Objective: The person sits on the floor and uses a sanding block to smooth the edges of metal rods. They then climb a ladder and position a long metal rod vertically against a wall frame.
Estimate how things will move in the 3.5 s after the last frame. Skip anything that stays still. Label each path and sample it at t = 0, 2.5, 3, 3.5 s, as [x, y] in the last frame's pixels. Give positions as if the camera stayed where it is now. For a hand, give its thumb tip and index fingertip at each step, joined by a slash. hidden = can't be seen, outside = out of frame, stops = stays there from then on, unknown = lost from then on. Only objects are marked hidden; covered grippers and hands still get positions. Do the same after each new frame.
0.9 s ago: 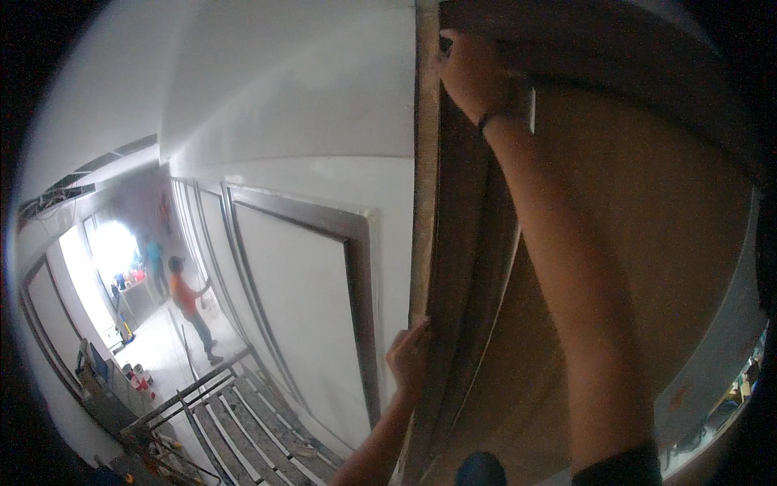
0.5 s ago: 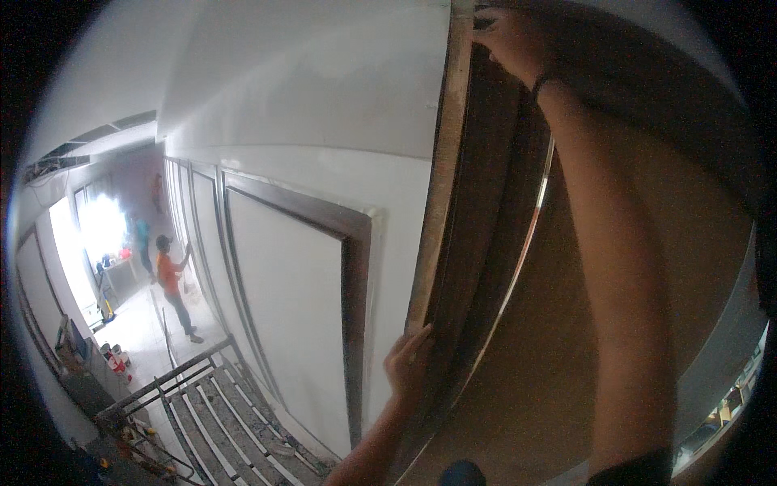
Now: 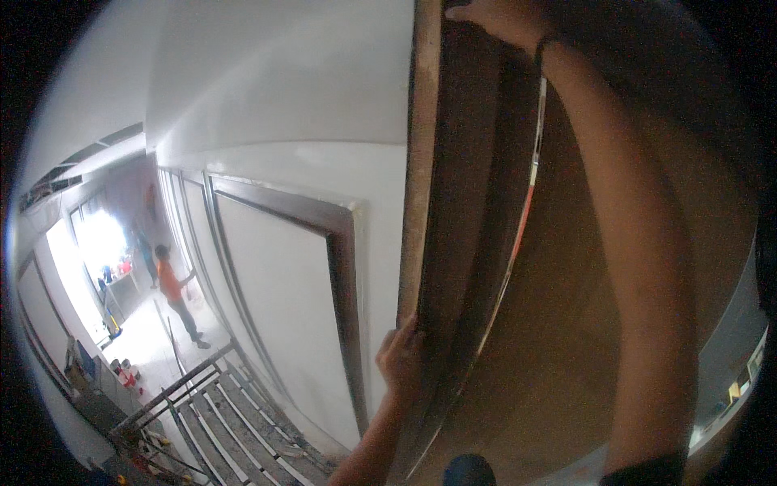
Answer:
long tan metal trim strip: [420, 182] [408, 239] [407, 242] [420, 238]
left hand: [419, 336]/[412, 317] [414, 265]/[408, 252] [416, 266]/[410, 258] [409, 264]/[407, 257]

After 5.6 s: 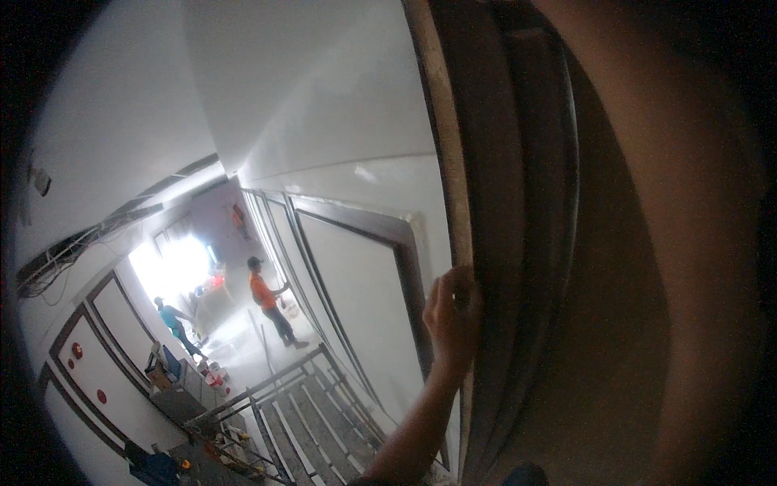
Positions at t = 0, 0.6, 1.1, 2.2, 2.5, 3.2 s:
long tan metal trim strip: [458, 213] [448, 228] [436, 213] [441, 219] [449, 225] [447, 228]
left hand: [470, 284]/[464, 270] [430, 33]/[409, 22] [412, 8]/outside [417, 15]/outside [424, 19]/outside [418, 22]/outside
right hand: outside [473, 47]/[471, 31] [465, 75]/[468, 59] [458, 87]/[461, 67] [459, 88]/[456, 54] [461, 95]/[461, 58]

